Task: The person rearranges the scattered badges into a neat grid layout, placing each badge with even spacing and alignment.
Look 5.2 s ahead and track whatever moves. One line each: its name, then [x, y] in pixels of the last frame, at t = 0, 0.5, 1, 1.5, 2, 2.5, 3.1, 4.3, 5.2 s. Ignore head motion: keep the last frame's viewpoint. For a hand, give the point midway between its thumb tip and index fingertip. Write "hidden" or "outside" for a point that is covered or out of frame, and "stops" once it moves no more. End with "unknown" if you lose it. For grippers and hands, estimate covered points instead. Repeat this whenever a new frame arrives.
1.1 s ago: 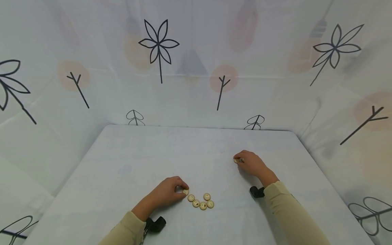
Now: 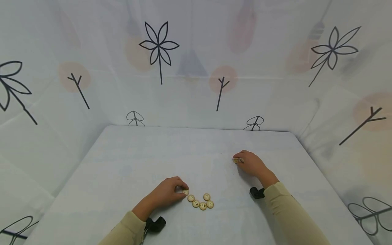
right hand: [240, 161] [238, 163] [234, 167] [230, 173] [223, 181] [218, 187] [213, 197] [213, 199] [214, 193]

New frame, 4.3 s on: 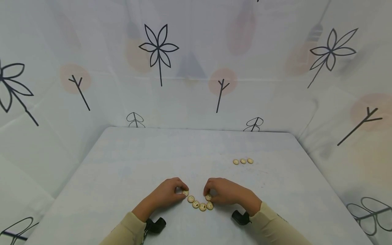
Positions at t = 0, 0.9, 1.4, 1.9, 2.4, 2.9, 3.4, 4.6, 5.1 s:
round wooden badge: [208, 197] [209, 193] [213, 185] [217, 181] [222, 178] [228, 175] [232, 172] [237, 168] [237, 169]
right hand: [213, 200] [213, 194] [217, 187] [222, 183] [227, 179] [233, 176] [237, 173] [243, 171] [243, 171]

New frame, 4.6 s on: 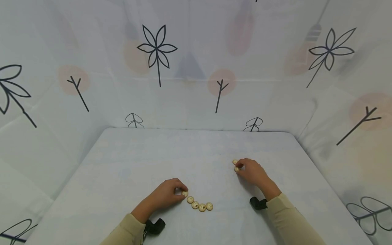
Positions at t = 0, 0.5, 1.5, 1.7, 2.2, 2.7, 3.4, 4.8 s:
right hand: [243, 171] [242, 171] [239, 173] [237, 174] [231, 180] [226, 186] [220, 195] [215, 209]

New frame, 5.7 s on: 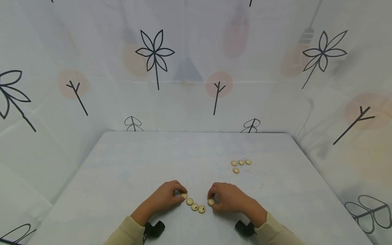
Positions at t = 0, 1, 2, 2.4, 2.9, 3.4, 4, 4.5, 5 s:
round wooden badge: [211, 202] [219, 188] [230, 176] [234, 173] [239, 170] [242, 170] stops
right hand: [216, 205] [224, 191] [237, 178] [240, 174] [245, 172] [248, 171] stops

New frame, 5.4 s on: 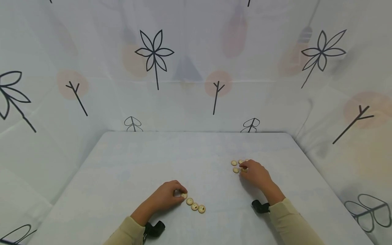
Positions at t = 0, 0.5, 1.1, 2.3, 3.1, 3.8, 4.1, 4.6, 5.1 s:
round wooden badge with dark mark: [202, 209] [202, 209] [202, 209] [202, 209] [202, 209] [201, 209] [202, 208] [205, 205] [209, 201]
right hand: [247, 171] [239, 175] [230, 180] [219, 191] [210, 202] [206, 212] [207, 212] [210, 209] [215, 204]

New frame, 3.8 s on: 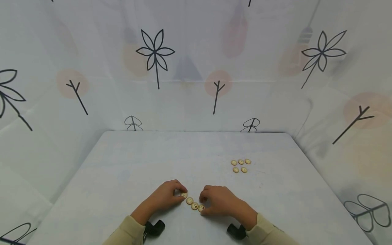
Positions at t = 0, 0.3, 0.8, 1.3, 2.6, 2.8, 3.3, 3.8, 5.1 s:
round wooden badge with dark mark: [201, 208] [202, 207] [205, 204] [209, 201] [222, 186] [224, 183] [230, 177] [236, 173] [247, 168]
right hand: [206, 211] [207, 211] [210, 208] [215, 204] [228, 188] [231, 185] [237, 179] [242, 175] [254, 169]

